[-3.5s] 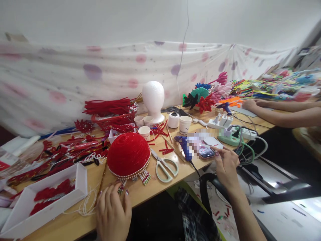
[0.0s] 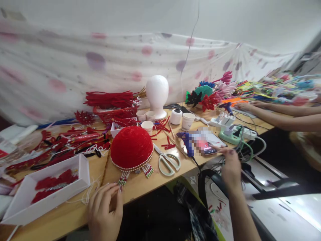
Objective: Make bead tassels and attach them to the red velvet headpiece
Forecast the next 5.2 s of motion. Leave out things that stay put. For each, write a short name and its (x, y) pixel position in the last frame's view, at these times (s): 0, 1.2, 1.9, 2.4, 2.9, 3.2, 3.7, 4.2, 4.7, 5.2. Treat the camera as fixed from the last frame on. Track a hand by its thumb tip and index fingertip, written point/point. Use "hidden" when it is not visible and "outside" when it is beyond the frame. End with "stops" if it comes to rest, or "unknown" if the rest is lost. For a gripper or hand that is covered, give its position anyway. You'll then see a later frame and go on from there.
left hand: (119, 188)/(120, 189) (125, 185)/(115, 179) (124, 185)/(117, 181) (124, 185)/(118, 181) (110, 186)/(114, 181) (115, 178)/(113, 172) (109, 182)/(106, 180) (116, 176)/(105, 178) (107, 178)/(107, 178) (113, 181)/(108, 180)

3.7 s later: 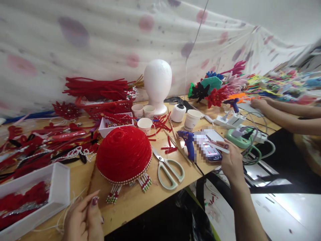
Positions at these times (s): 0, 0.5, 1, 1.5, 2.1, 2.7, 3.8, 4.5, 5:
red velvet headpiece with bead trim: (124, 155) (124, 155) (124, 155) (124, 155) (124, 155) (124, 155) (128, 138) (130, 141) (126, 146)
left hand: (95, 200)/(92, 195) (102, 195)/(90, 194) (90, 200)/(92, 195) (98, 202)/(93, 197) (103, 194)/(99, 184) (95, 200)/(96, 186) (116, 156)/(117, 150) (132, 161)/(130, 154) (134, 167)/(128, 155)
right hand: (225, 146)/(215, 143) (225, 147)/(212, 144) (243, 153)/(226, 145) (245, 155)/(232, 147) (239, 180)/(238, 188) (156, 180)/(148, 181) (140, 158)/(144, 162) (147, 183)/(145, 170) (87, 156)/(97, 161)

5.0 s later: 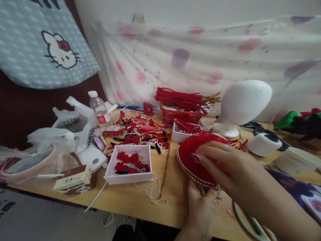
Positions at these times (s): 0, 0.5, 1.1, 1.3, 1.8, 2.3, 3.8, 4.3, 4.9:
red velvet headpiece with bead trim: (203, 158) (209, 157) (201, 160) (208, 160) (223, 151) (225, 151) (220, 154) (216, 154) (218, 151)
small red velvet ornament: hidden hidden (212, 157) (232, 161) (238, 174) (240, 170) (231, 179) (230, 182) (230, 175)
left hand: (223, 185)/(206, 167) (220, 187)/(205, 171) (220, 186)/(205, 169) (220, 185)/(205, 171) (230, 171)/(212, 161) (230, 168)/(215, 156) (230, 178)/(217, 166) (227, 178)/(211, 166) (227, 173)/(216, 162)
right hand: (197, 155)/(196, 162) (159, 145)/(162, 140) (196, 157)/(200, 162) (229, 170)/(230, 166) (247, 174)/(242, 175) (247, 164)/(243, 167) (241, 180)/(236, 184) (237, 180)/(234, 182) (234, 172)/(234, 178)

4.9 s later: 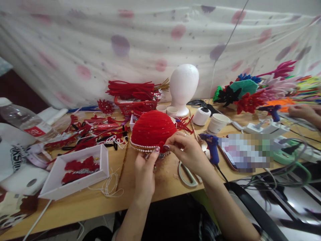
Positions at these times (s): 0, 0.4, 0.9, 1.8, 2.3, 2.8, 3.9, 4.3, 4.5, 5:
red velvet headpiece with bead trim: (153, 132) (153, 131) (154, 130) (154, 132) (153, 133) (153, 133) (154, 134) (157, 135) (157, 135) (156, 138)
small red velvet ornament: (164, 148) (162, 148) (160, 143) (163, 141) (160, 145) (169, 142) hidden hidden hidden hidden
left hand: (159, 147)/(156, 141) (159, 146)/(155, 140) (147, 142)/(151, 138) (152, 142)/(156, 139) (155, 144)/(154, 139) (159, 146)/(154, 140) (161, 147)/(155, 140) (163, 149)/(158, 144) (163, 150)/(157, 143) (162, 152)/(157, 147)
right hand: (167, 145)/(166, 149) (165, 143)/(163, 148) (164, 141)/(164, 144) (167, 140)/(165, 143) (165, 140)/(160, 143) (175, 144)/(169, 141) (166, 164)/(158, 147) (168, 170)/(162, 149) (166, 172)/(162, 148) (166, 175)/(159, 152)

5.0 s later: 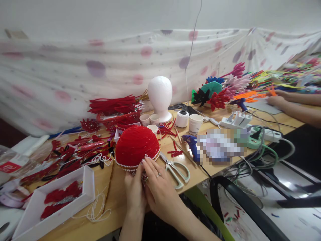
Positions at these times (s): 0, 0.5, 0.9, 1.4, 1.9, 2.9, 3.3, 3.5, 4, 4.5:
red velvet headpiece with bead trim: (137, 148) (137, 148) (137, 147) (137, 147) (140, 144) (143, 147) (143, 148) (144, 148) (143, 149) (141, 149)
small red velvet ornament: hidden hidden hidden hidden (157, 150) (153, 166) (158, 165) (158, 165) (157, 167) (153, 167)
left hand: (144, 161)/(140, 157) (143, 161)/(140, 156) (144, 160)/(141, 157) (145, 162)/(142, 158) (144, 159)/(143, 153) (144, 163)/(149, 157) (148, 163)/(153, 156) (150, 164)/(155, 156) (147, 163)/(153, 162) (155, 165)/(152, 162)
right hand: (151, 183)/(141, 162) (152, 183)/(142, 161) (152, 182)/(142, 161) (153, 181)/(142, 160) (154, 155)/(152, 148) (155, 162)/(153, 164) (158, 162)/(158, 165) (158, 161)/(158, 163) (157, 161)/(158, 165) (155, 163)/(157, 165)

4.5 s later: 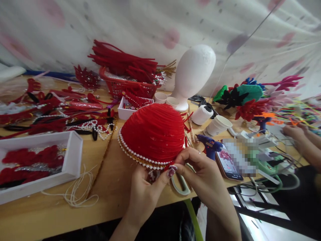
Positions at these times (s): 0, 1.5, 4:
red velvet headpiece with bead trim: (152, 135) (146, 138) (146, 138)
small red velvet ornament: (170, 167) (159, 192) hidden
left hand: (177, 169)/(168, 160) (133, 172)/(132, 175) outside/(6, 153)
right hand: (173, 163)/(177, 168) (174, 197)/(167, 199) unknown

